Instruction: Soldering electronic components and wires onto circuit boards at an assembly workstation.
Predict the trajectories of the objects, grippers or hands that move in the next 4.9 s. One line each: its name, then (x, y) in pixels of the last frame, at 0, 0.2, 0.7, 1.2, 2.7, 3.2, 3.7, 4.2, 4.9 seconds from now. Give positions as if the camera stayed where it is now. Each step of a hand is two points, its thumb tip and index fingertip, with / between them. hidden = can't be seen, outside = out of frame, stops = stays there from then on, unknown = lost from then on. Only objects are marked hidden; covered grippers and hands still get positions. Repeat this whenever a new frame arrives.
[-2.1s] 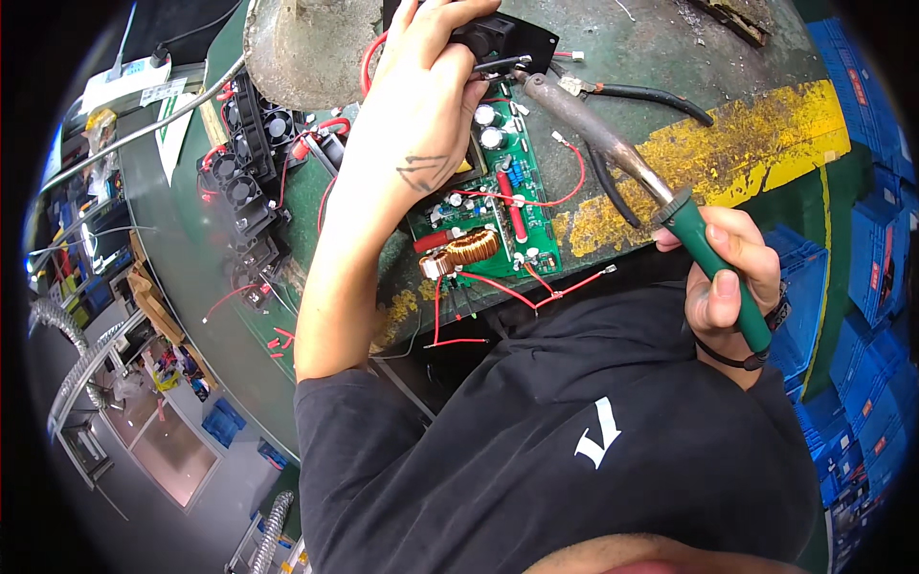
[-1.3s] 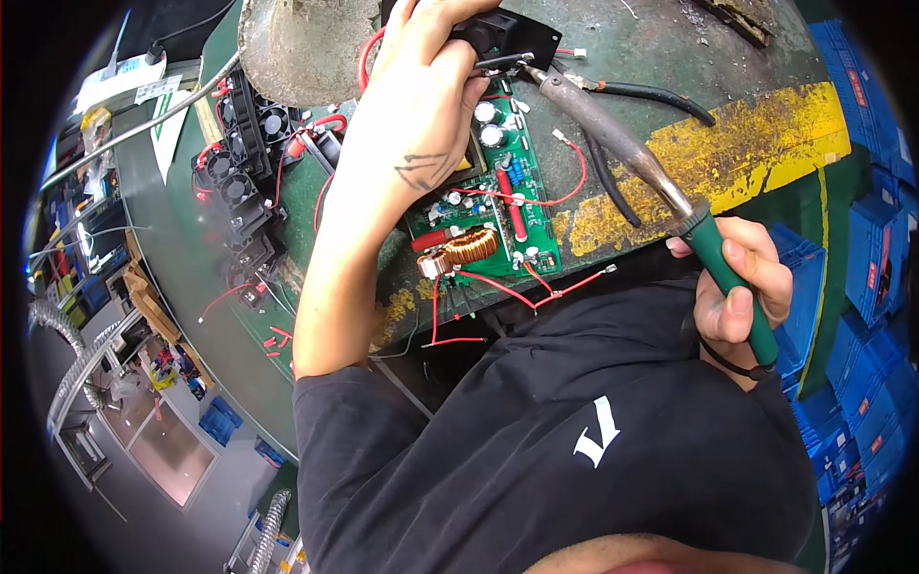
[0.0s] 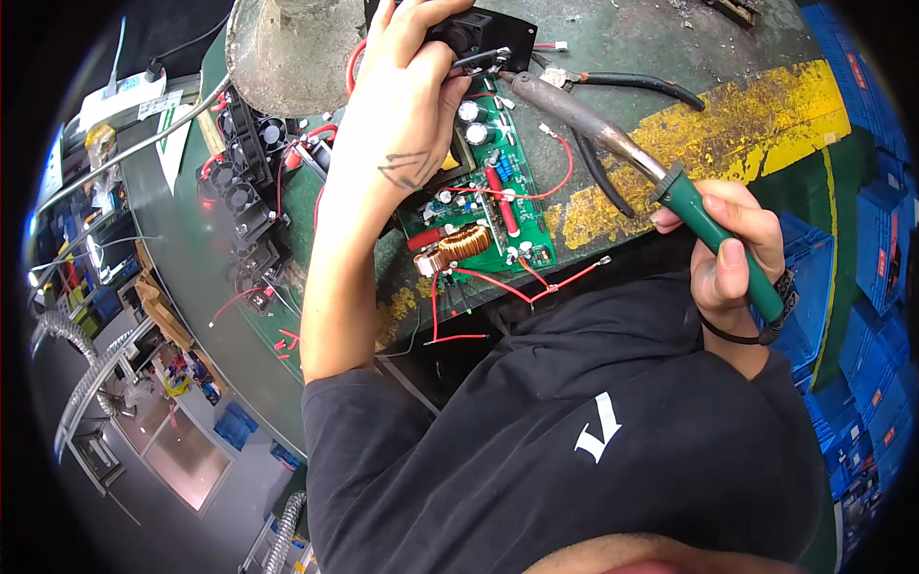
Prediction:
green-handled soldering iron: (649, 166) (655, 173) (648, 165) (694, 179) (742, 141) (780, 178) (797, 115) (798, 113) (774, 165)
black dual-fan end panel: (477, 32) (477, 31) (476, 30) (473, 28) (425, 30) (437, 29) (430, 32) (426, 43) (455, 31)
thick black wire: (474, 59) (472, 58) (472, 58) (464, 52) (439, 54) hidden hidden hidden (449, 97)
left hand: (456, 79)/(448, 72) (454, 80)/(447, 72) (456, 80)/(449, 71) (456, 82)/(449, 66) (425, 78)/(437, 39) (469, 56)/(441, 72) (447, 51)/(422, 66) (469, 54)/(420, 75) (487, 87)/(447, 99)
right hand: (723, 238)/(710, 197) (731, 248)/(720, 208) (723, 235)/(709, 194) (775, 272)/(762, 221) (813, 236)/(800, 183) (828, 278)/(819, 222) (854, 245)/(843, 189) (861, 227)/(849, 165) (845, 283)/(836, 226)

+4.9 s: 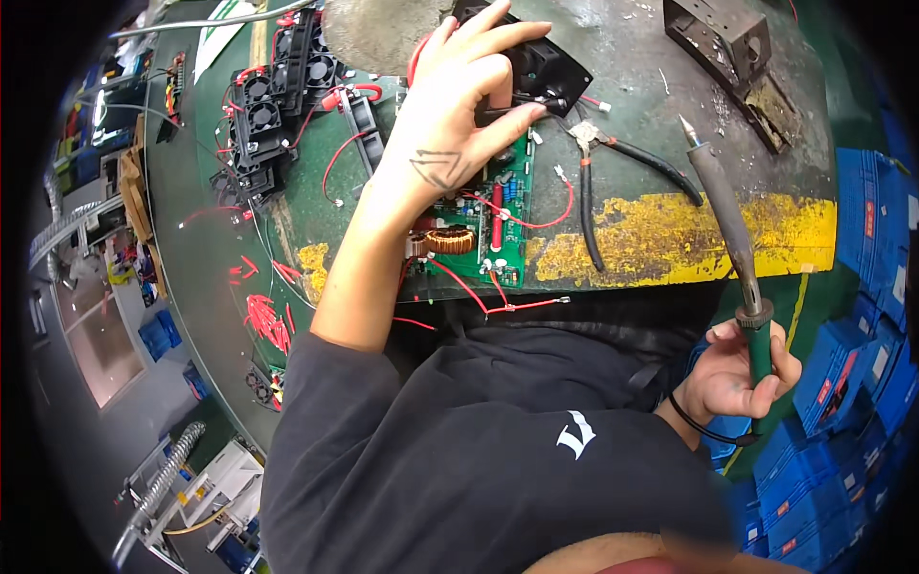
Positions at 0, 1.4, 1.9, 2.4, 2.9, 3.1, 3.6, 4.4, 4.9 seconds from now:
green-handled soldering iron: (745, 273) (655, 236) (655, 237) (660, 230) (658, 230) (657, 230) (657, 229) (652, 230) (649, 233)
thick black wire: (495, 110) (489, 133) stops
left hand: (530, 116)/(494, 112) (532, 122)/(486, 121) (524, 126)/(481, 124) (528, 122)/(482, 121) (529, 128)/(486, 125) (528, 124)/(483, 123) (525, 125)/(487, 127) stops
right hand: (775, 388)/(782, 340) (709, 329)/(705, 282) (710, 321)/(707, 277) (721, 312)/(712, 269) (715, 321)/(708, 275) (717, 318)/(708, 275) (712, 306)/(710, 268) (702, 311)/(701, 274) (698, 325)/(699, 278)

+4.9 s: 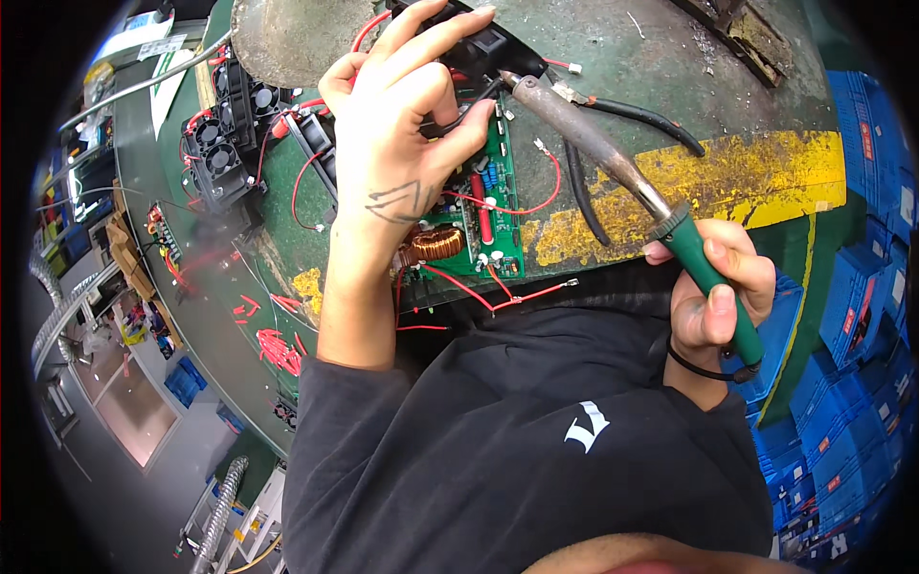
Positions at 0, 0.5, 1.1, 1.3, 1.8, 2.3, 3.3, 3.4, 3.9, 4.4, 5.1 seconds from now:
green-handled soldering iron: (650, 198) (672, 203) (654, 204) (656, 204) (659, 204) (656, 203) (758, 185) (764, 171) (757, 155) (759, 157) (670, 198)
right hand: (719, 293)/(714, 240) (738, 307)/(732, 254) (718, 295)/(714, 248) unknown

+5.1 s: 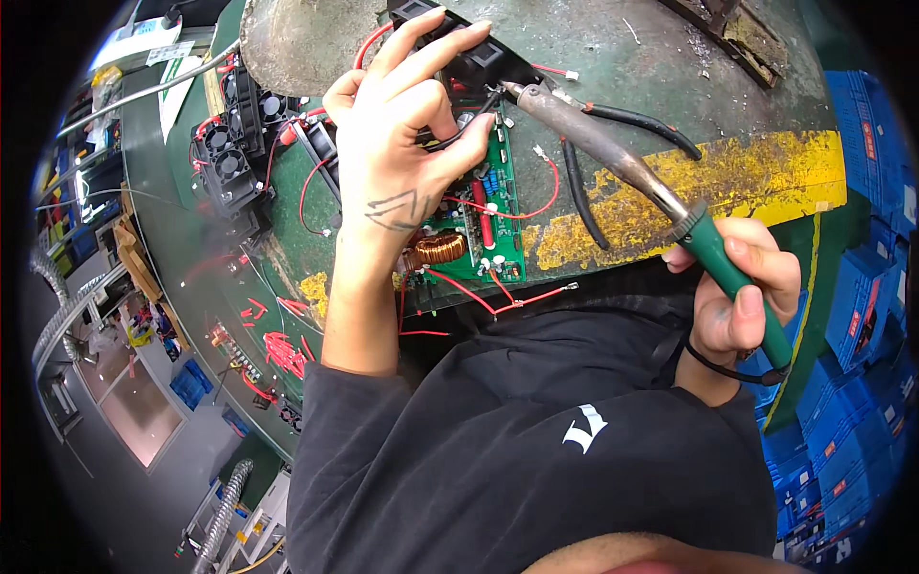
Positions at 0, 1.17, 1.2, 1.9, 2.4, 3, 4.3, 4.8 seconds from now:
green-handled soldering iron: (666, 201) (644, 240) (643, 241) (636, 235) (630, 238) (634, 235) (634, 232) (623, 234)
thick black wire: (457, 133) (458, 144) (458, 144) (461, 127) (462, 126) (463, 126) (470, 121) (469, 122)
left hand: (486, 119)/(439, 139) (488, 133)/(454, 153) (487, 132)/(454, 151) (471, 128)/(440, 147) (481, 124)/(448, 143) (482, 123)/(449, 146) (469, 129)/(448, 145) (480, 126)/(452, 146)
right hand: (750, 292)/(735, 239) (704, 353)/(704, 301) (704, 352)/(704, 301) (693, 350)/(696, 298) (684, 351)/(686, 297) (691, 343)/(690, 286) (693, 325)/(691, 279) (674, 334)/(677, 286)

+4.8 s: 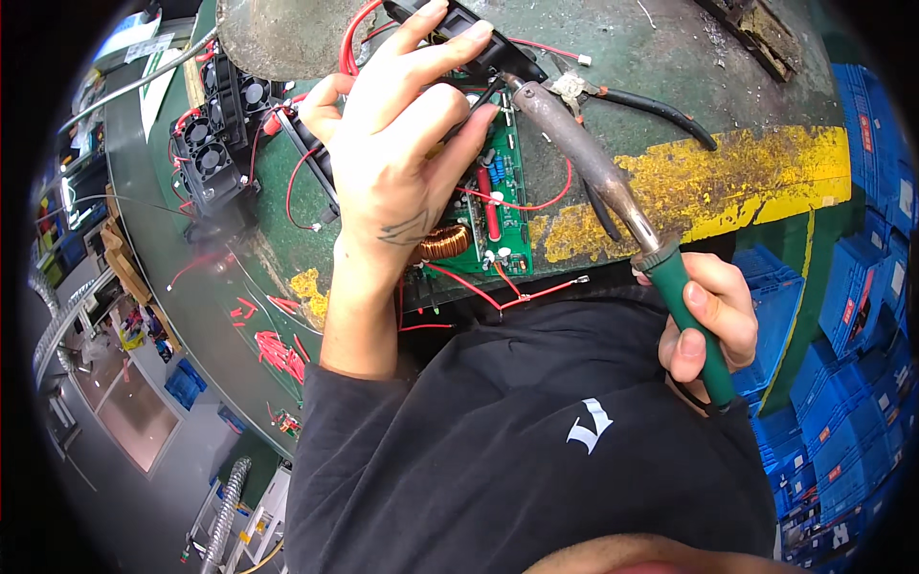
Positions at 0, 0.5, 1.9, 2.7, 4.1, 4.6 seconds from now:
green-handled soldering iron: (639, 227) (647, 231) (635, 233) (657, 266) (786, 203) (803, 20)
black dual-fan end panel: (474, 34) (470, 35) hidden (469, 35) (453, 10) (453, 10)
right hand: (690, 331)/(695, 283) (703, 343)/(707, 286) (667, 349)/(687, 304) (696, 383)/(712, 333) (824, 329)/(824, 265) (891, 199)/(856, 126)

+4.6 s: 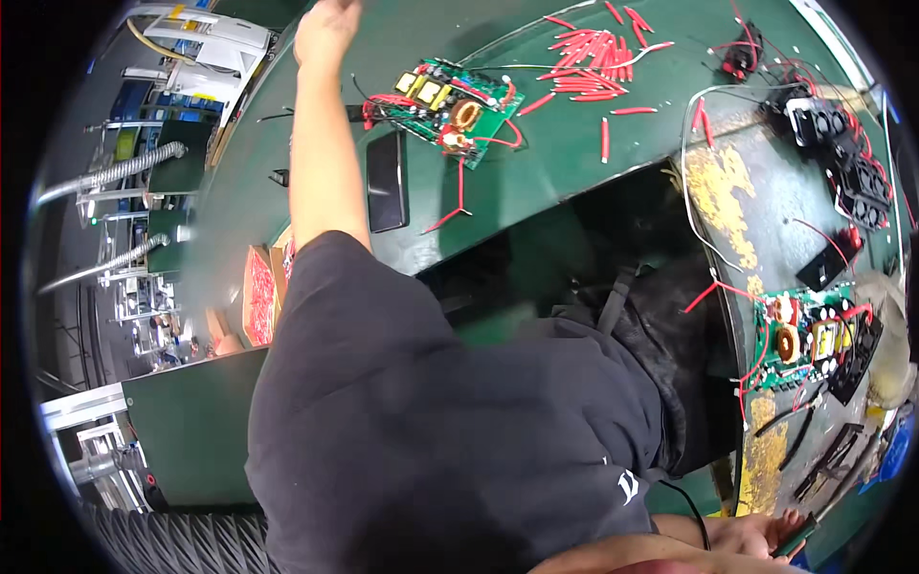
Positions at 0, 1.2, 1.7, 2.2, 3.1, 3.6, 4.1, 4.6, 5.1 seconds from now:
green-handled soldering iron: (833, 499) hidden hidden hidden (804, 523) (801, 515) (806, 515) (771, 519) (772, 496)
green circuit board with wires and panel: hidden (271, 119) outside (694, 28) (654, 29) stops
length of silver solder wire: (574, 67) (574, 67) (574, 67) hidden hidden outside outside (787, 311) (851, 412)
left hand: (359, 9)/(343, 14) (249, 108)/(244, 109) outside outside (512, 61)/(532, 56) outside unknown

